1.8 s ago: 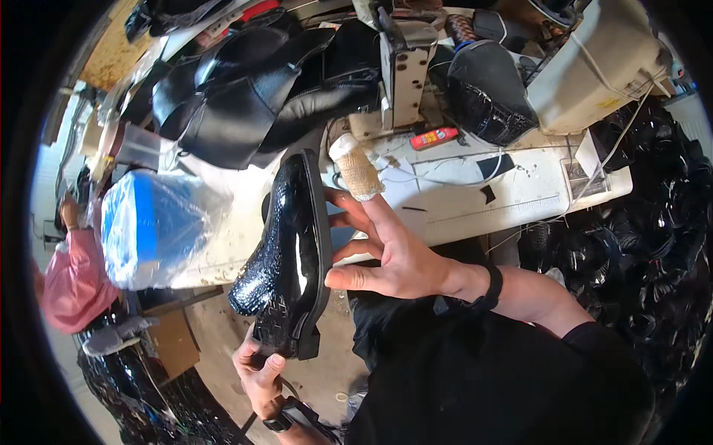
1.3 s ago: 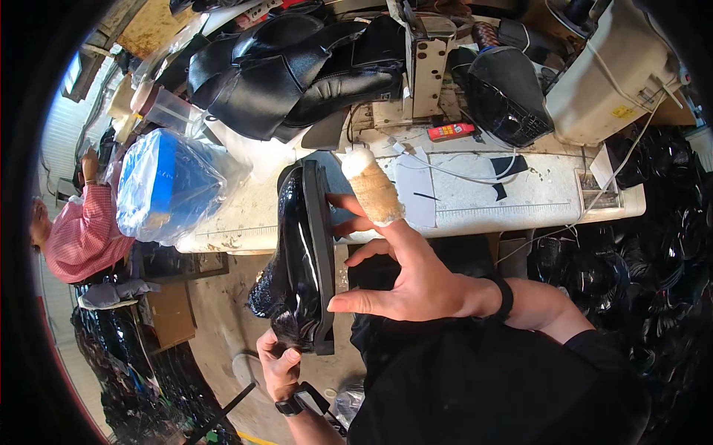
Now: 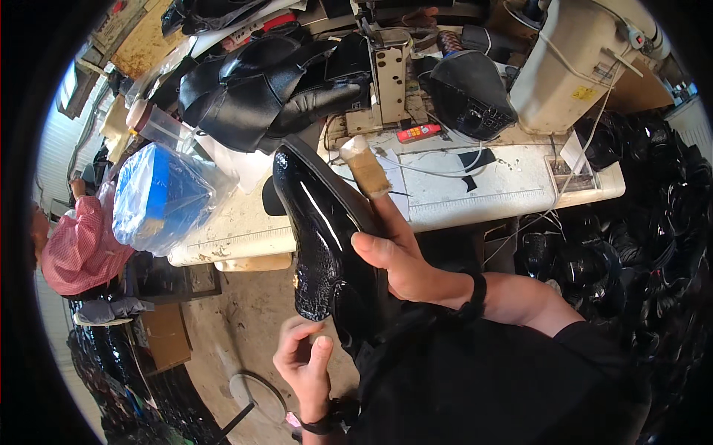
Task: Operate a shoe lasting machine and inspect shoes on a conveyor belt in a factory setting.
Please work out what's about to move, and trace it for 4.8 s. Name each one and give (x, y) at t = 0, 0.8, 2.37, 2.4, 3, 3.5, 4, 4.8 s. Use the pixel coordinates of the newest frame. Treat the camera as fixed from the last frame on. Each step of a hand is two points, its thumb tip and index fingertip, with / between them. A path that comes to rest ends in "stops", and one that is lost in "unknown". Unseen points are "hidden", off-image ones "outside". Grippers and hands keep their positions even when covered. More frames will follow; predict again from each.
glossy black loafer with gold emblem: (331, 247) (311, 273) (311, 273) (311, 272) (310, 263) (324, 268) (324, 270) (330, 263)
left hand: (336, 343)/(322, 326) (303, 323)/(307, 282) (299, 320)/(313, 284) (303, 318)/(311, 283) (325, 310)/(309, 279) (305, 318)/(316, 285) (315, 324)/(313, 285) unknown
right hand: (346, 245)/(333, 179) (317, 266)/(306, 211) (332, 260)/(326, 229) (333, 257)/(320, 218) (339, 242)/(322, 207) (350, 258)/(337, 213) (353, 251)/(342, 219) (352, 249)/(340, 218)

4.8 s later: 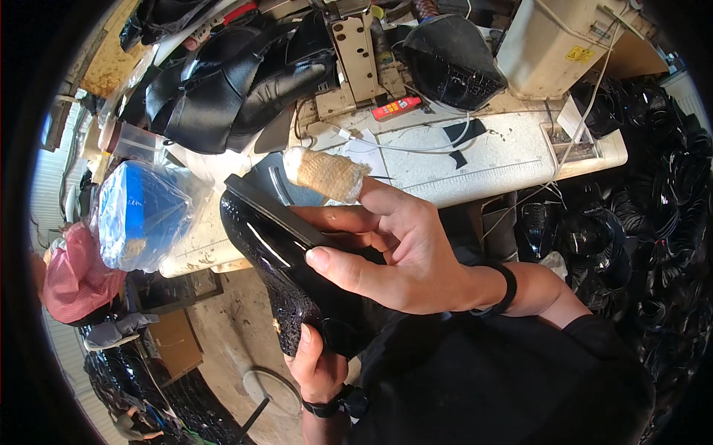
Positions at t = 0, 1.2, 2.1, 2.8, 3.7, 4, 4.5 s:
glossy black loafer with gold emblem: (300, 273) (309, 272) (324, 270) (336, 279) (328, 273) stops
right hand: (320, 255)/(307, 217) (326, 264)/(321, 193) (329, 293)/(301, 194) (310, 230)/(318, 179) (357, 262)/(307, 152) (350, 263)/(304, 157) (345, 261)/(308, 156)

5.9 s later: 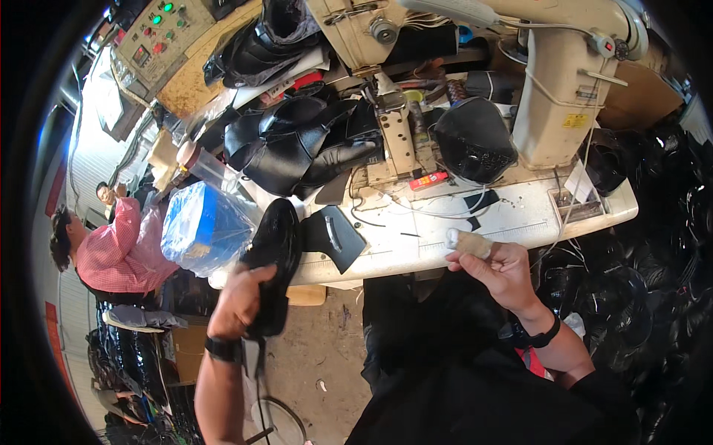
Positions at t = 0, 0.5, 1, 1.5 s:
glossy black loafer with gold emblem: (272, 263) (268, 239) (264, 256) (265, 276)
left hand: (274, 274)/(280, 256) (257, 272)/(244, 264) (271, 308)/(239, 291) (281, 348)/(261, 326)
right hand: (467, 258)/(456, 252) (434, 250)/(428, 244) (402, 238)/(402, 226) (384, 261)/(380, 221)

